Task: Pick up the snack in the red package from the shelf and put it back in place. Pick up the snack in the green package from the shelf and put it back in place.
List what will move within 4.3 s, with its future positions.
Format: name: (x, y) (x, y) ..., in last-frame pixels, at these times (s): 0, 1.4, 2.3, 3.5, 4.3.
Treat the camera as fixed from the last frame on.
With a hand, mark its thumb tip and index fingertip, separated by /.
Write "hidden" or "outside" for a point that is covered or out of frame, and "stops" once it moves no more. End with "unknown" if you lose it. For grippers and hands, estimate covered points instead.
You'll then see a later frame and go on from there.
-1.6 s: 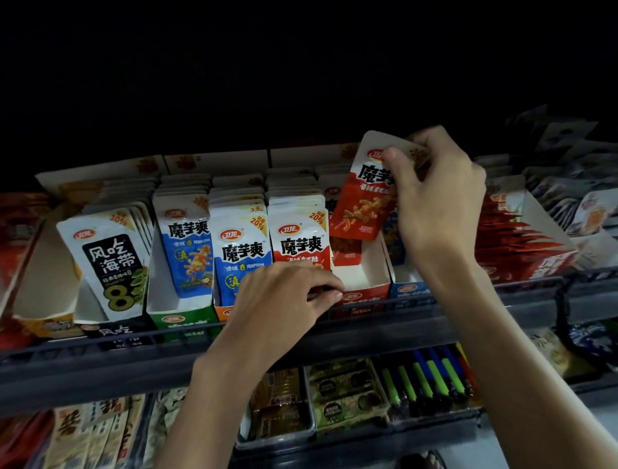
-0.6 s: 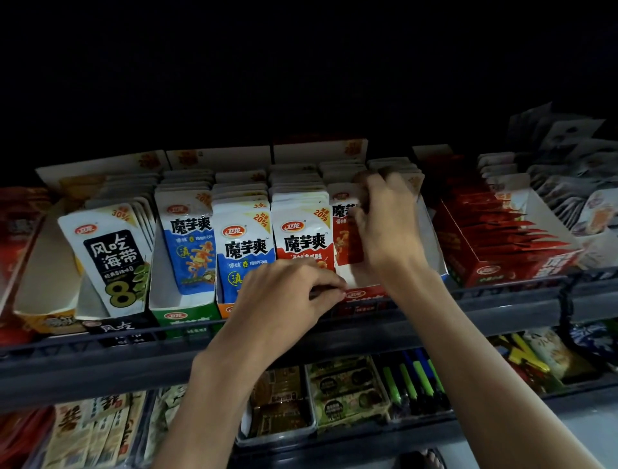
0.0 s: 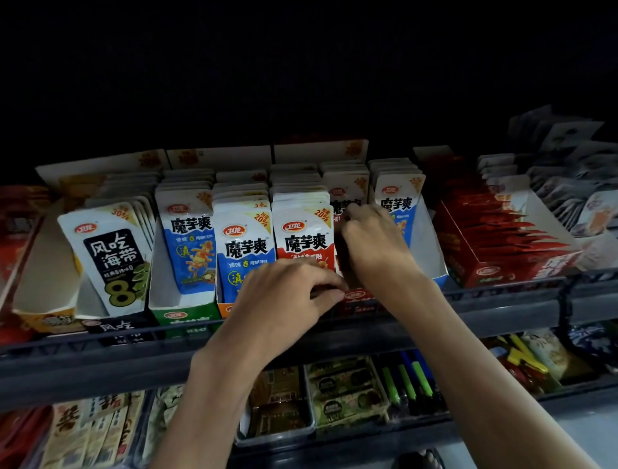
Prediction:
blue konjac snack packet: (190, 240) (190, 240) (177, 251) (268, 235) (424, 171)
left hand: (348, 286)/(350, 276) (144, 252)/(153, 268) (129, 251)/(137, 266) (239, 260)/(220, 285) (360, 252)/(361, 245)
right hand: (348, 244)/(340, 229) (174, 223)/(163, 198) (175, 221)/(160, 190) (272, 150)/(274, 166) (454, 127)/(446, 135)

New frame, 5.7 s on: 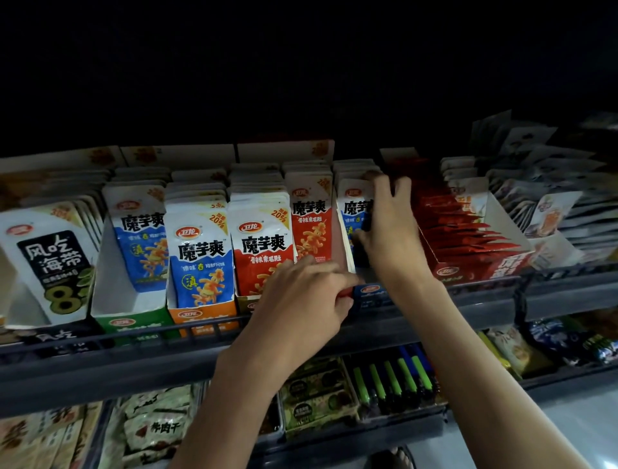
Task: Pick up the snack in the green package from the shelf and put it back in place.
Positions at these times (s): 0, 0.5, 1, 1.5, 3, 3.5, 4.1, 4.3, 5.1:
blue konjac snack packet: (142, 237) (142, 237) (142, 237) (142, 237) (124, 239) (92, 183) (272, 227) (305, 230) (384, 178)
left hand: (357, 288)/(367, 262) (356, 288)/(366, 262) (215, 223)/(226, 226) (99, 251)/(101, 261) (90, 254)/(98, 262) (79, 222)/(69, 204) (228, 239)/(228, 266) (264, 243)/(265, 272) (327, 243)/(323, 253)
right hand: (367, 232)/(368, 185) (371, 230)/(375, 179) (309, 196)/(304, 194) (160, 221)/(154, 188) (131, 194)/(124, 184) (102, 133)/(107, 127) (285, 151)/(275, 166) (314, 157)/(307, 169) (405, 137)/(403, 145)

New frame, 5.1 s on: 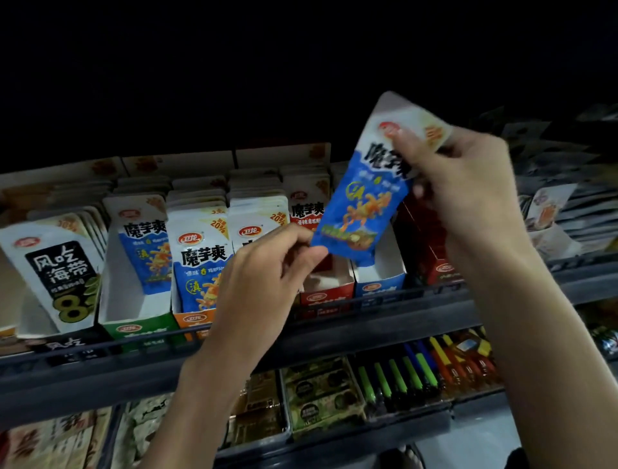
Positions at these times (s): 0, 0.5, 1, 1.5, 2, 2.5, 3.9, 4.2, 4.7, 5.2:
blue konjac snack packet: (379, 179) (397, 180) (366, 228) (359, 225) (358, 224) (356, 221) (342, 220) (342, 220) (342, 220) hidden
blue konjac snack packet: (146, 244) (146, 244) (146, 244) (146, 244) (146, 244) (146, 244) (139, 262) (127, 227) (184, 250) (260, 244)
left hand: (325, 244)/(322, 254) (365, 279)/(367, 252) (362, 284)/(367, 261) (366, 290)/(367, 265) (367, 290)/(368, 260) (329, 264)/(335, 249) (95, 269)/(96, 265) (101, 251)/(92, 237) (146, 249)/(121, 295) (233, 247)/(209, 287)
right hand: (397, 138)/(395, 146) (421, 145)/(422, 159) (374, 197)/(376, 202) (363, 221)/(372, 187) (368, 223)/(376, 185) (351, 202)/(356, 173) (126, 232)/(129, 220) (103, 180)/(114, 187) (175, 179)/(169, 194) (258, 182)/(252, 197)

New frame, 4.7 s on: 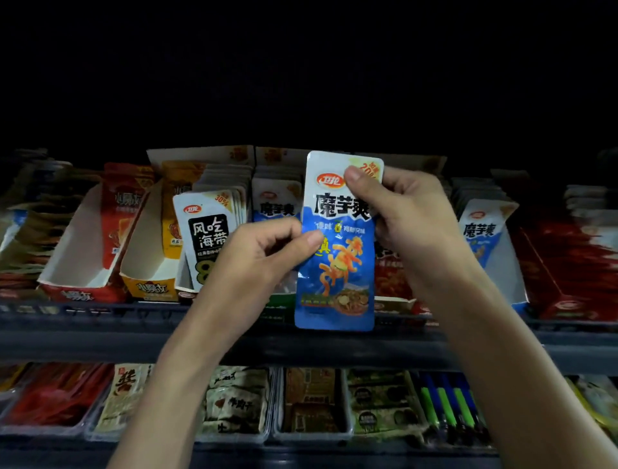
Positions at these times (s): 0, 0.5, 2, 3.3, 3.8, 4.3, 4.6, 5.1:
blue konjac snack packet: (339, 240) (417, 248) (483, 248) (465, 242) (473, 246) (480, 248) stops
blue konjac snack packet: (276, 208) (276, 208) (276, 208) (276, 208) (276, 208) (276, 208) (276, 208) (268, 228)
left hand: (330, 234)/(301, 270) (399, 246)/(371, 278) (492, 302)/(492, 290) (495, 307)/(489, 295) (497, 308)/(490, 288) (400, 235)/(414, 233) (265, 241)/(278, 241) (242, 238)/(253, 242)
right hand: (355, 175)/(340, 187) (429, 188)/(419, 202) (492, 253)/(502, 207) (473, 263)/(477, 218) (489, 264)/(488, 225) (464, 218)/(461, 216) (351, 234)/(341, 230) (274, 229)/(266, 188)

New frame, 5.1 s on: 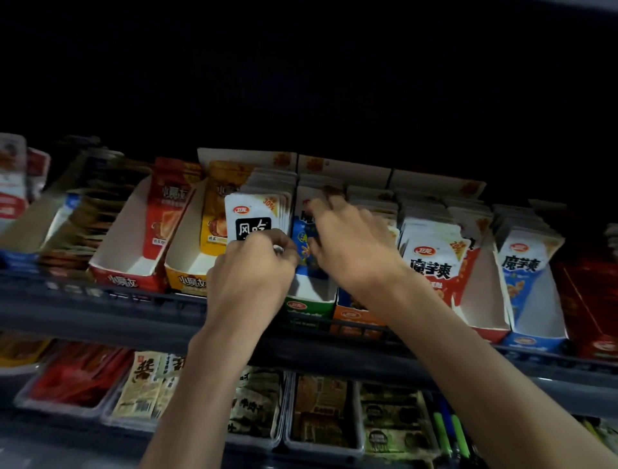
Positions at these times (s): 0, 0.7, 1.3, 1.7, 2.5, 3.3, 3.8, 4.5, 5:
blue konjac snack packet: (308, 235) (329, 217) (438, 263) (467, 267) (599, 248) (517, 279) (512, 275) (513, 275) (529, 278)
left hand: (288, 243)/(296, 247) (320, 228)/(299, 207) (421, 272)/(402, 289) (457, 278)/(439, 296) (536, 333)/(540, 309) (530, 335)/(531, 314) (531, 339)/(531, 316) (533, 343)/(533, 316) (533, 335)/(532, 313)
right hand: (317, 238)/(313, 196) (361, 172)/(361, 172) (475, 210)/(468, 229) (503, 226)/(497, 241) outside (529, 271)/(550, 257) (529, 297)/(546, 244) (527, 293)/(540, 238) (536, 272)/(563, 230)

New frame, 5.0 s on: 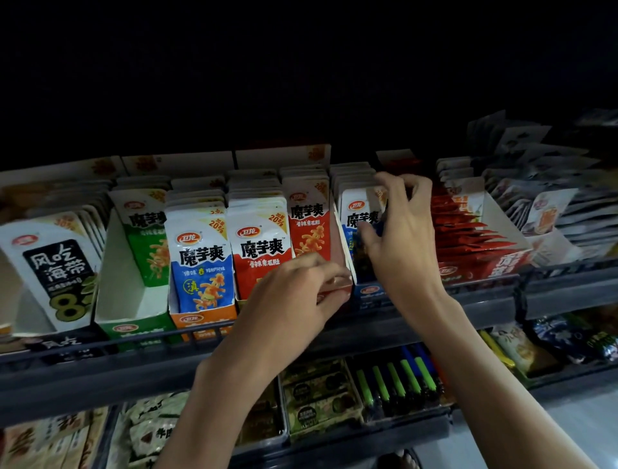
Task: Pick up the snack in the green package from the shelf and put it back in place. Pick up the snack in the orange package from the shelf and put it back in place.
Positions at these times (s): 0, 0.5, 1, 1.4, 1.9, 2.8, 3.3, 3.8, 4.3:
blue konjac snack packet: (201, 261) (201, 261) (201, 261) (207, 267) (208, 222) (235, 261) (272, 248) (392, 171) (390, 195)
left hand: (354, 287)/(357, 264) (149, 252)/(164, 233) (151, 261)/(153, 248) (174, 266)/(164, 255) (158, 245)/(156, 266) (193, 243)/(168, 293) (245, 233)/(229, 276) (338, 250)/(333, 245) (368, 288)/(371, 263)
right hand: (364, 222)/(374, 177) (246, 230)/(232, 231) (182, 251)/(179, 215) (190, 233)/(197, 237) (208, 165)/(204, 181) (237, 188)/(231, 213) (269, 217)/(290, 237) (412, 143)/(396, 162) (406, 171)/(400, 181)

